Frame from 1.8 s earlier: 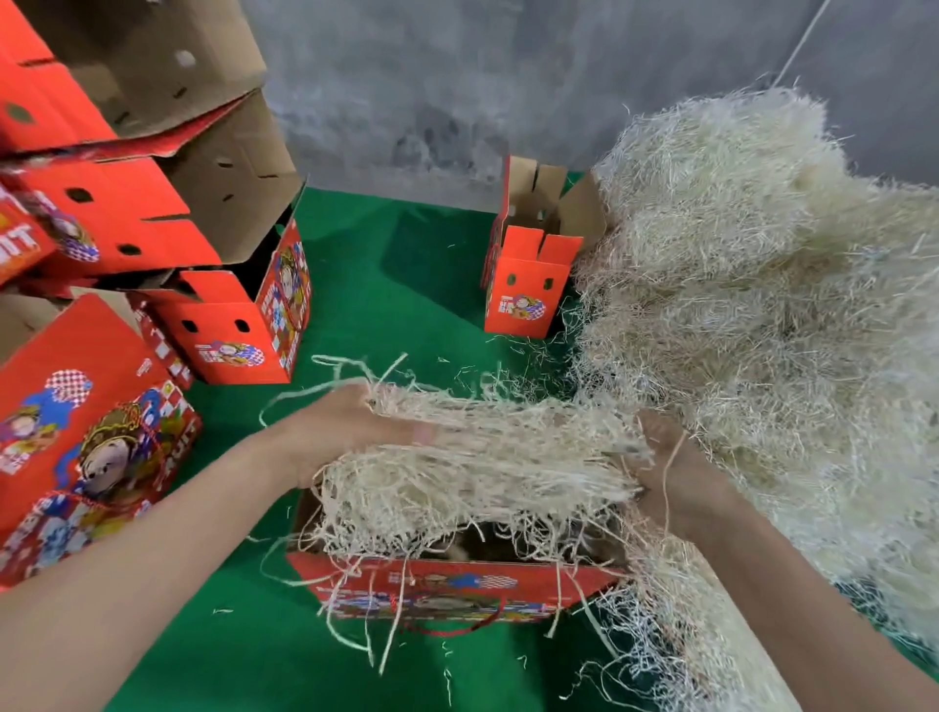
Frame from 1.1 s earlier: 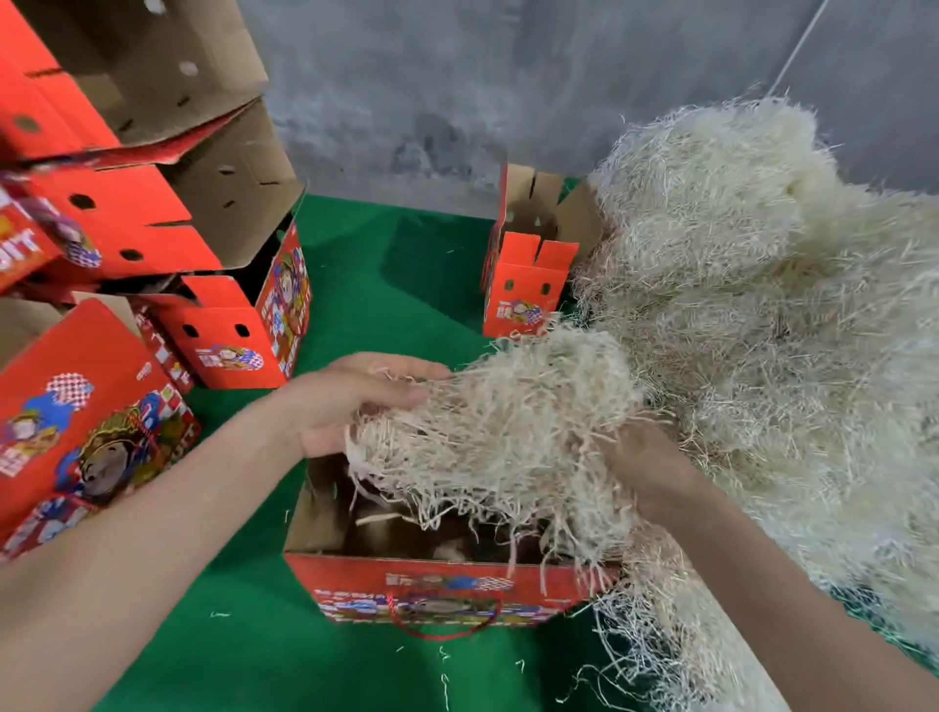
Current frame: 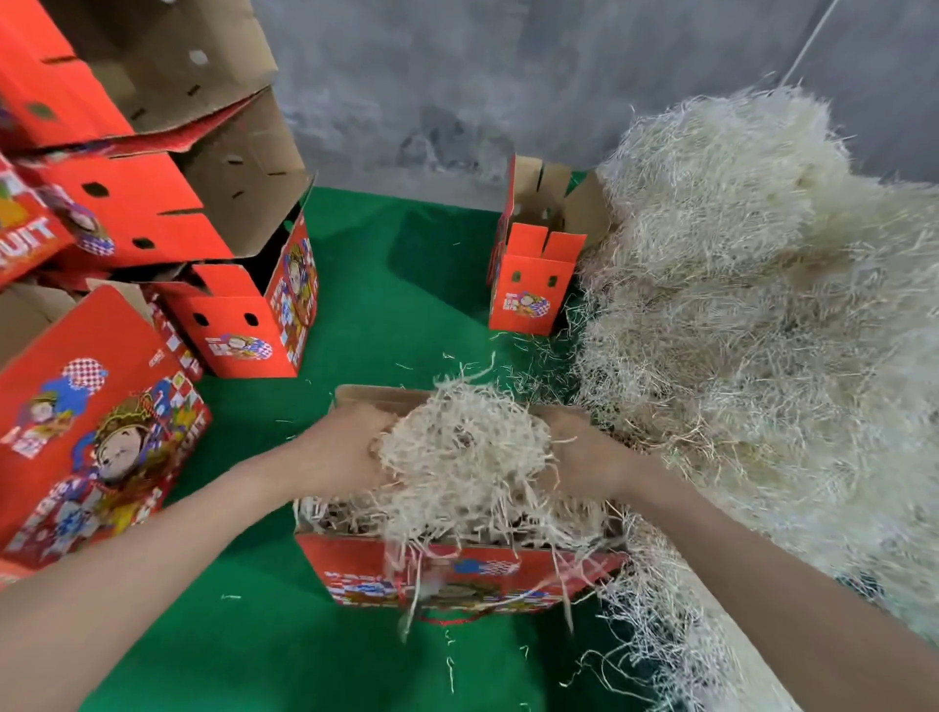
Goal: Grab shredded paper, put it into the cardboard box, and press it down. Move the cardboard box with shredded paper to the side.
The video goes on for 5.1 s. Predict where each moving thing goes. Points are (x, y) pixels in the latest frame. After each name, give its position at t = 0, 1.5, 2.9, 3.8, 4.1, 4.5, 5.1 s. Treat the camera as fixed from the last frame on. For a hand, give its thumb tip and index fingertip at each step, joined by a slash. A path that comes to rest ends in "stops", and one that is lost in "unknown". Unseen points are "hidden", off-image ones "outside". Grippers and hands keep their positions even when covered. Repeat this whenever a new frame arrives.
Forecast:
clump of shredded paper: (467, 473) (449, 532) (423, 557) (446, 560) (447, 564) (446, 554) (446, 545)
red cardboard fruit box: (458, 555) (458, 555) (458, 555) (458, 555) (458, 555) (458, 555) (458, 515)
left hand: (403, 480)/(413, 468) (406, 532)/(454, 524) (392, 536)/(387, 532) unknown
right hand: (528, 473)/(518, 464) (507, 527)/(508, 526) (469, 547)/(451, 544) (524, 548)/(510, 541) (501, 548)/(491, 541) (530, 582)/(524, 572) (479, 464)/(458, 455)

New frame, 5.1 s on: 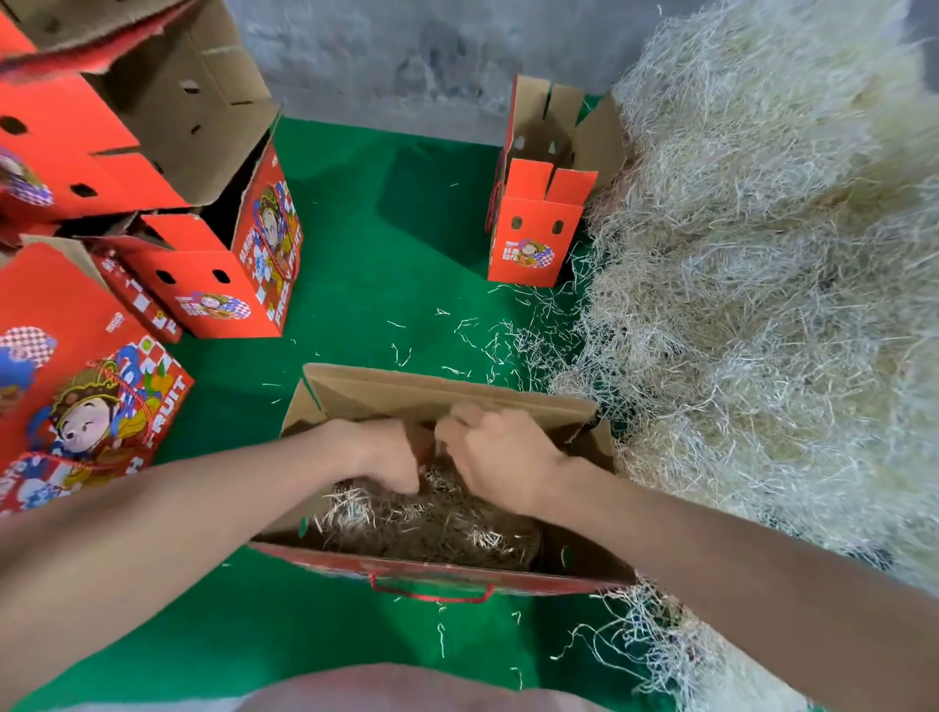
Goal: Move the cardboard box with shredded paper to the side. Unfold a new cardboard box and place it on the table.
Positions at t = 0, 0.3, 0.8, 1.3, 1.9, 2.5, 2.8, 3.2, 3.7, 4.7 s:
clump of shredded paper: (433, 521) (459, 507) (401, 355) (413, 268) (436, 145) (436, 128) (436, 128) (436, 128) hidden hidden
red cardboard fruit box: (445, 492) (459, 494) (419, 367) (425, 276) (454, 162) (460, 174) stops
red cardboard fruit box: (73, 29) (73, 29) (73, 29) (73, 29) (73, 29) (73, 29) outside outside outside (433, 411)
left hand: (416, 485)/(401, 486) (450, 503)/(426, 501) (415, 371)/(338, 312) (377, 275)/(354, 222) (393, 170)/(402, 148) (114, 3)/outside outside outside outside (404, 291)/(394, 213)
right hand: (465, 441)/(443, 431) (516, 391)/(520, 379) (484, 364)/(492, 359) (485, 275)/(486, 281) (449, 200)/(423, 162) (425, 157)/(429, 139) (137, 15)/(127, 11) outside outside (530, 421)/(492, 409)

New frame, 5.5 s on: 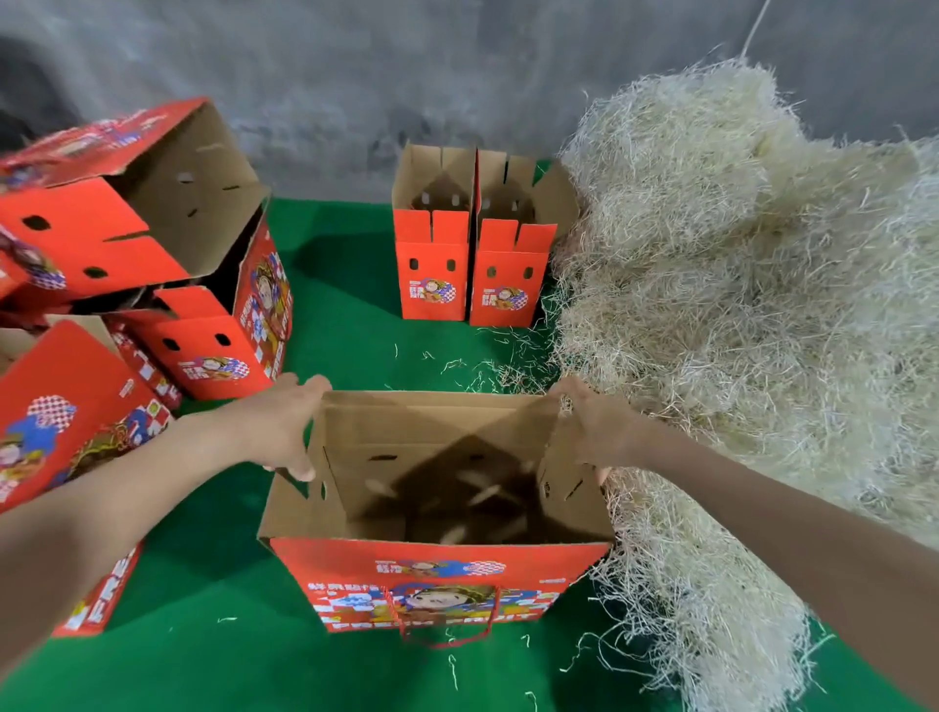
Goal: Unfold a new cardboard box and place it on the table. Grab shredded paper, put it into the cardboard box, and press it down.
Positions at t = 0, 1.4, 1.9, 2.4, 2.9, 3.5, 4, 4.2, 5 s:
red cardboard fruit box: (437, 506) (448, 545) stops
clump of shredded paper: hidden (705, 407) (674, 352) (671, 300) (644, 317) (554, 336) (420, 444) (415, 459) (402, 449)
left hand: (308, 475)/(327, 395) (747, 425)/(665, 341) (719, 367)/(653, 363) (685, 315)/(651, 308) (706, 304)/(632, 279) (550, 324)/(523, 312) (402, 411)/(345, 364) (426, 455)/(399, 417) (380, 416)/(359, 402)
right hand: (573, 452)/(549, 407) (718, 424)/(733, 377) (789, 339)/(813, 285) (746, 351)/(747, 314) (693, 305)/(679, 290) (614, 324)/(607, 204) (475, 428)/(516, 371) (458, 433)/(471, 413) (527, 428)/(537, 393)

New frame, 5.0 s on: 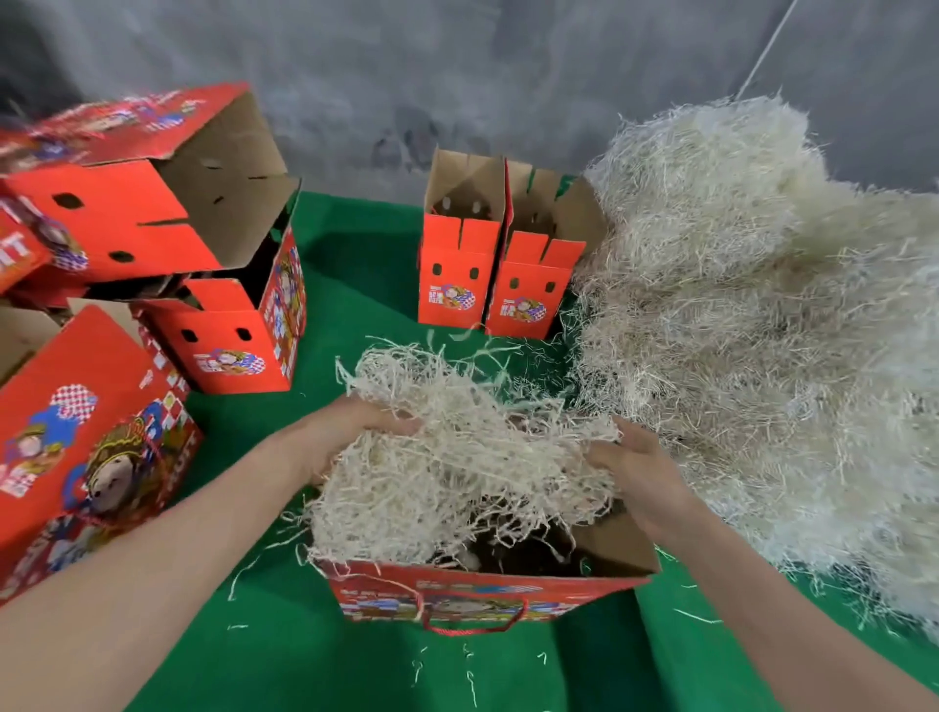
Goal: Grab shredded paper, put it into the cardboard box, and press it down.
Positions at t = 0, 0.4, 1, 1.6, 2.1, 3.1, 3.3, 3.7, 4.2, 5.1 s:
clump of shredded paper: (448, 462) (471, 478) (497, 459) (488, 494) (481, 511) (450, 553) (449, 547) (453, 555) (451, 557) (462, 560)
left hand: (433, 428)/(399, 410) (487, 431)/(423, 387) (424, 431)/(391, 385) (452, 481)/(461, 440) (455, 493)/(452, 447) (397, 514)/(391, 516) (386, 521)/(380, 526) (391, 552)/(388, 545) (356, 584)/(367, 557) (395, 586)/(439, 576)
right hand: (576, 448)/(583, 412) (537, 478)/(545, 435) (575, 484)/(566, 427) (513, 517)/(495, 432) (512, 514)/(489, 489) (494, 521)/(493, 522) (512, 525)/(509, 515) (501, 533)/(493, 535) (533, 580)/(518, 567) (522, 567)/(510, 560)

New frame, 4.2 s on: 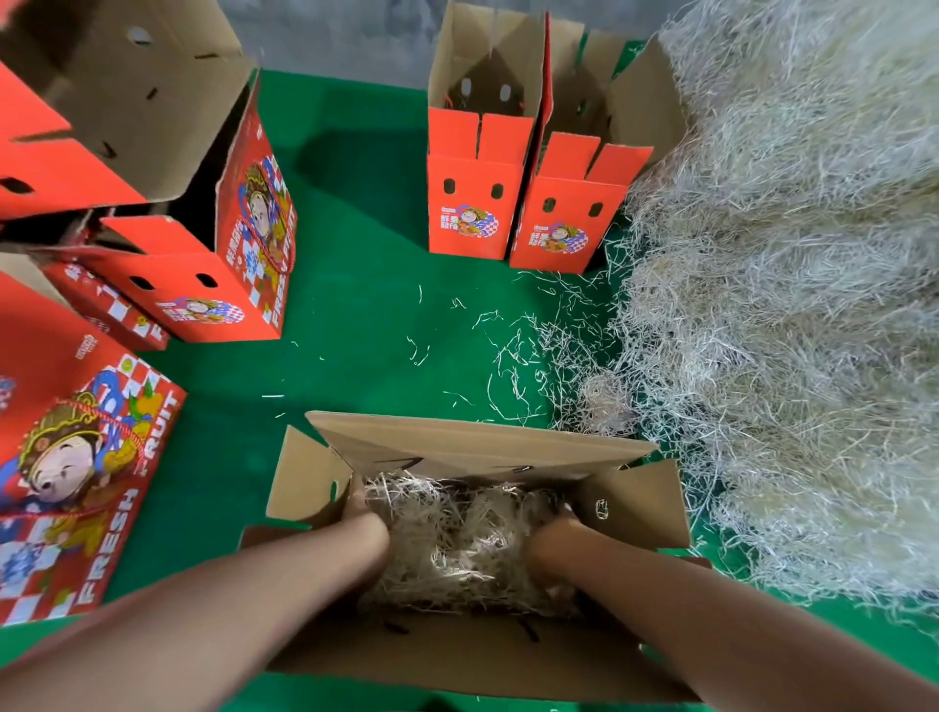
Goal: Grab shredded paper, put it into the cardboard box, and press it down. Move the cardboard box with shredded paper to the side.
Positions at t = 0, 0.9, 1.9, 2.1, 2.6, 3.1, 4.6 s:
red cardboard fruit box: (472, 555) (472, 555) (472, 555) (472, 555) (482, 527) (465, 493) (335, 117)
clump of shredded paper: (458, 546) (470, 550) (436, 548) (447, 553) (484, 566) (491, 552) (339, 101)
left hand: (351, 575)/(366, 537) (394, 576)/(445, 558) (358, 576)/(374, 544) (377, 578)/(391, 550) (384, 564)/(405, 548) (440, 476)/(406, 493) (304, 149)/(259, 90)
right hand: (549, 583)/(533, 558) (537, 569)/(524, 552) (488, 568)/(484, 557) (489, 553)/(479, 546) (538, 463)/(514, 470) (558, 386)/(592, 412) (367, 180)/(347, 133)

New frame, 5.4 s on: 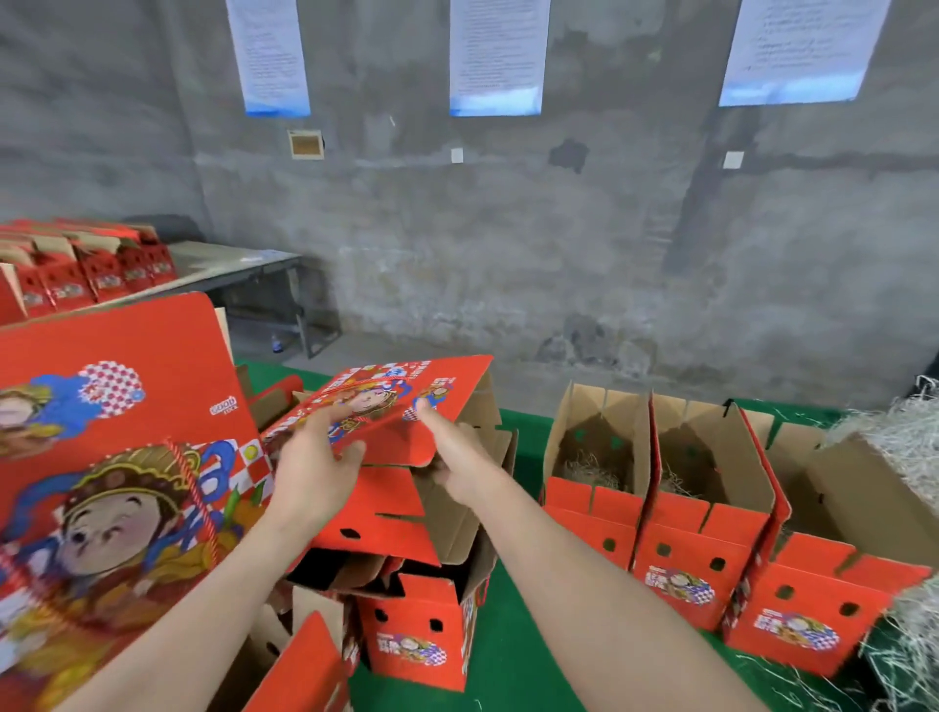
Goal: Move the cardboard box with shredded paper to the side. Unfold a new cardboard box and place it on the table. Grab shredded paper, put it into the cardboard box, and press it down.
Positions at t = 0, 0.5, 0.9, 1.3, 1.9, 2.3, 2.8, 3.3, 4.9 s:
red cardboard fruit box: (389, 455) (504, 378) (861, 607) outside outside outside outside outside hidden
left hand: (357, 441)/(348, 409) (414, 377)/(376, 324) (803, 439)/(758, 299) outside outside outside outside outside outside
right hand: (412, 408)/(412, 424) (511, 379)/(515, 358) outside outside unknown

